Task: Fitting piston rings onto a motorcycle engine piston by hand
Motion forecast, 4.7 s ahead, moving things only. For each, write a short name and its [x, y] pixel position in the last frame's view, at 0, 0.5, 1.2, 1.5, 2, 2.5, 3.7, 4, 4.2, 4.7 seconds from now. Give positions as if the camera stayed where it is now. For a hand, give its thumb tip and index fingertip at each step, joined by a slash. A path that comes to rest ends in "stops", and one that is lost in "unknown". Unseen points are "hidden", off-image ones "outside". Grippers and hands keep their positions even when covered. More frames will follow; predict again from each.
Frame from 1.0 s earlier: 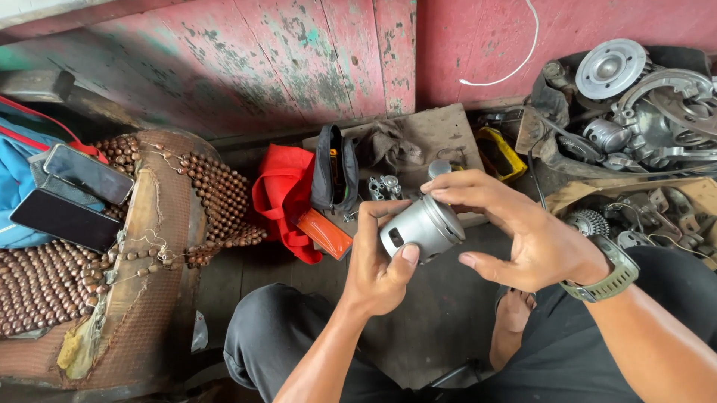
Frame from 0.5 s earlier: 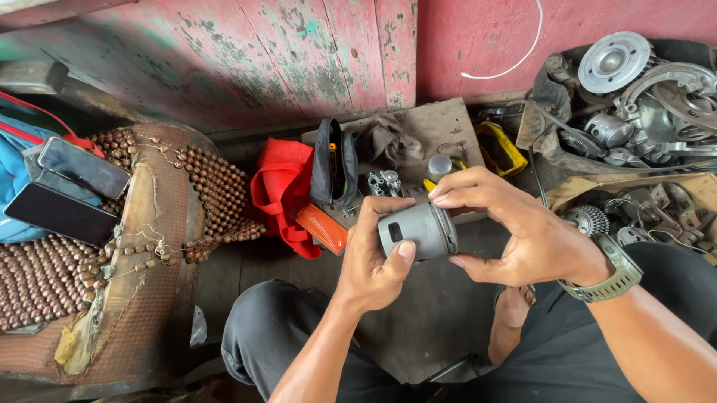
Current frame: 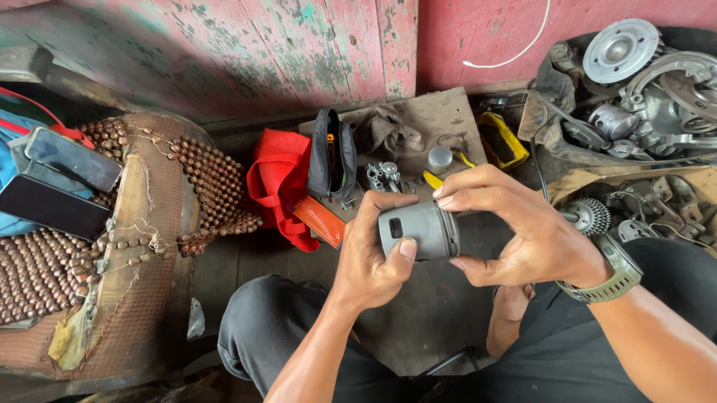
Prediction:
grey metal piston with rings: [418, 232] [417, 233] [414, 231] [414, 237] [412, 243] [384, 225] [362, 221] [360, 220] [365, 220] [367, 226]
left hand: [411, 239]/[411, 205] [411, 243]/[410, 206] [434, 256]/[410, 197] [445, 268]/[411, 206] [438, 272]/[409, 218] [410, 246]/[370, 206] [345, 208]/[369, 198] [340, 206]/[365, 199] [342, 202]/[370, 198] [350, 213]/[369, 198]
right hand: [451, 264]/[447, 207] [447, 266]/[447, 212] [446, 261]/[446, 210] [445, 256]/[444, 208] [440, 260]/[432, 213] [444, 238]/[429, 160] [479, 172]/[481, 168] [481, 169]/[487, 164] [489, 167]/[496, 163] [490, 160]/[489, 160]

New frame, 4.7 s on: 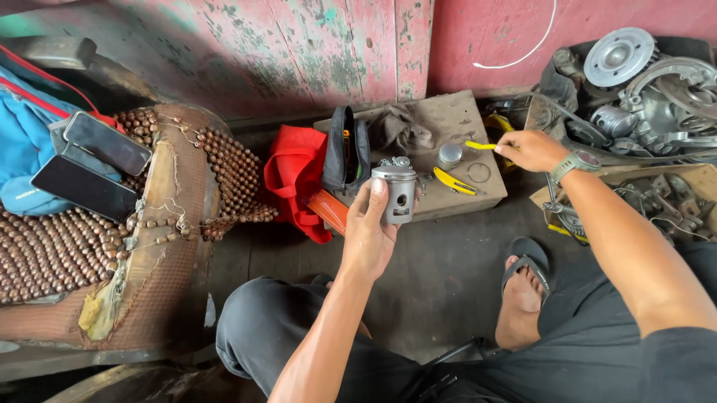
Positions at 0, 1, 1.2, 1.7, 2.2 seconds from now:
grey metal piston with rings: [394, 194] [342, 205] [355, 206] [364, 204] [366, 203]
yellow-handled brush: [486, 147] [464, 155] [466, 152] [489, 124] [502, 106]
left hand: [381, 178]/[395, 170] [356, 205]/[333, 200] [369, 207]/[344, 199] [377, 209]/[353, 198] [379, 214]/[351, 193]
right hand: [500, 150]/[499, 152] [484, 166]/[480, 159] [486, 164]/[484, 157] [505, 145]/[505, 140] [514, 133]/[514, 130]

